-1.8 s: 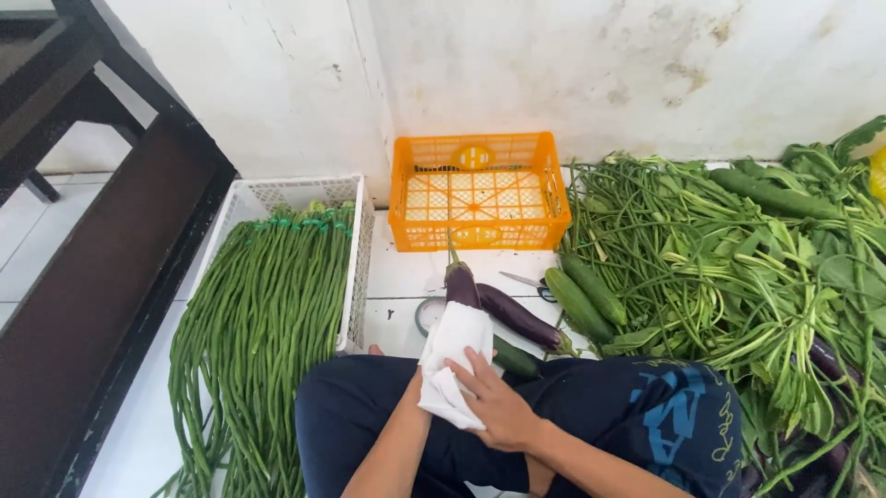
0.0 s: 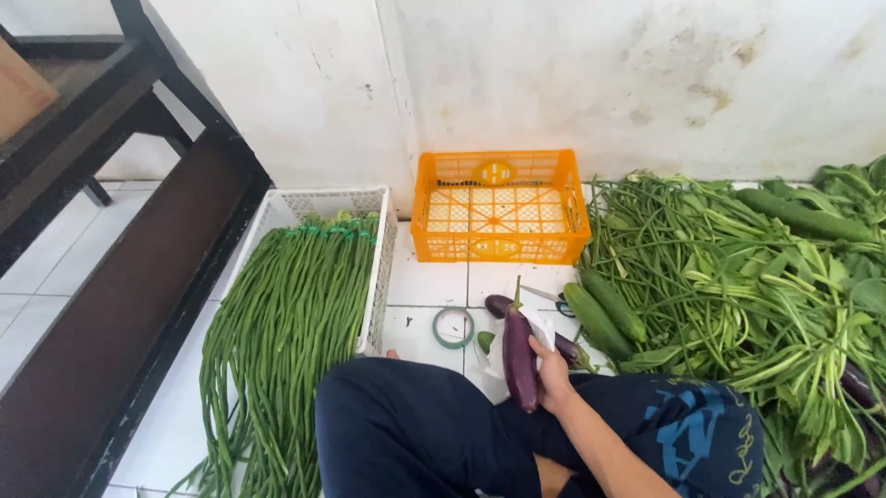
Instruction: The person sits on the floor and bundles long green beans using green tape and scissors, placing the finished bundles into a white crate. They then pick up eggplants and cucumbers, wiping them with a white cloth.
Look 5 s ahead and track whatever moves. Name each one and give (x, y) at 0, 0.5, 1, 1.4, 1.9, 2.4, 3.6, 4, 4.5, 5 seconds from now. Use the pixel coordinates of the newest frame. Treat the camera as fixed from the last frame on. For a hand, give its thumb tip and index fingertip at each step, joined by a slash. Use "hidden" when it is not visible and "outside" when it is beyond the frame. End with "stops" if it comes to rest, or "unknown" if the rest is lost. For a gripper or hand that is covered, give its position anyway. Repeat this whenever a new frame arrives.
large purple eggplant: (519, 358) (519, 361) (523, 348) (508, 384) (479, 368) (504, 382) (513, 389) (473, 373) (494, 381) (512, 361)
white cloth: (537, 339) (536, 341) (540, 342) (519, 339) (490, 355) (513, 346) (528, 344) (484, 359) (506, 359) (539, 337)
right hand: (533, 341)/(518, 348) (533, 343)/(519, 350) (528, 361)/(534, 344) (526, 357)/(519, 352) (495, 389)/(502, 355) (512, 377)/(528, 335) (525, 363)/(530, 334) (488, 403)/(493, 356) (504, 383)/(512, 356) (538, 349)/(529, 350)

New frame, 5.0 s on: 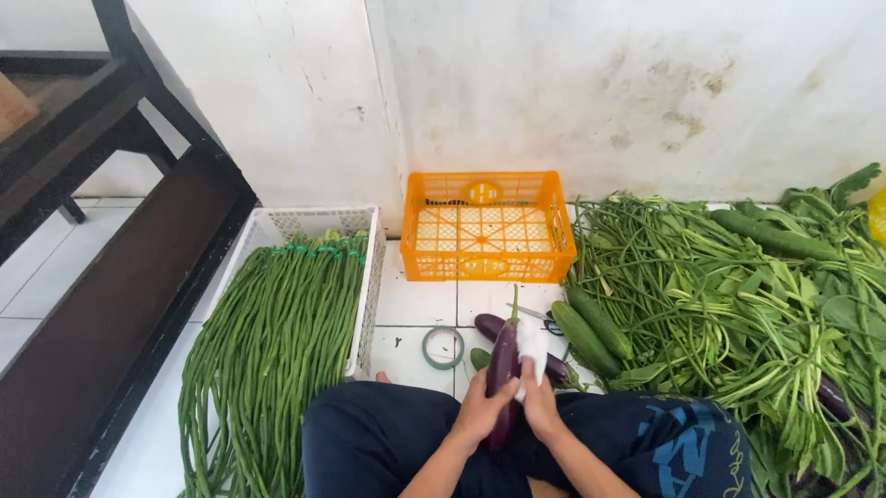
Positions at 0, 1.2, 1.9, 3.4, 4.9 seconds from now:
large purple eggplant: (504, 378) (483, 364) (518, 361) (492, 356) (529, 406)
white cloth: (530, 353) (509, 363) (556, 348) (510, 388) (535, 354)
left hand: (509, 382)/(504, 372) (459, 359)/(457, 342) (524, 394)/(499, 353) (491, 367)/(477, 352) (513, 387)/(545, 424)
right hand: (530, 364)/(520, 366) (520, 380)/(509, 377) (566, 347)/(542, 336) (516, 378)/(491, 383) (573, 347)/(572, 335)

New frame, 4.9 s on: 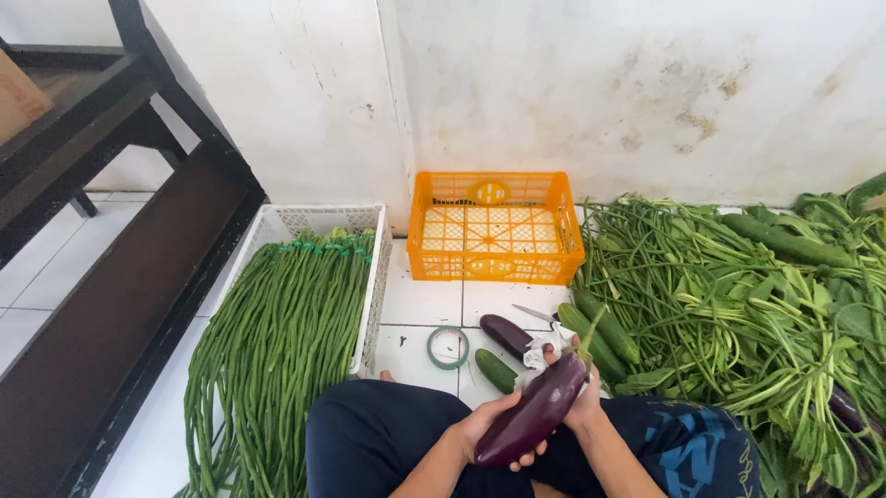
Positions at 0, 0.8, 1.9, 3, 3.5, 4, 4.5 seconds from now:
large purple eggplant: (533, 409) (533, 402) (509, 382) (488, 369) (495, 373) (509, 394) (487, 372)
white cloth: (540, 357) hidden (538, 357) (488, 395) (492, 389) (520, 375) (485, 400)
left hand: (517, 390)/(549, 428) (517, 386)/(544, 413) (507, 382)/(502, 360) (463, 365)/(477, 359) (469, 368)/(490, 361) (485, 370)/(511, 364) (457, 364)/(480, 355)
right hand: (578, 351)/(578, 339) (577, 346)/(555, 355) (533, 372)/(522, 378) (479, 411)/(495, 361) (481, 410)/(504, 354) (512, 387)/(539, 344) (476, 418)/(497, 364)

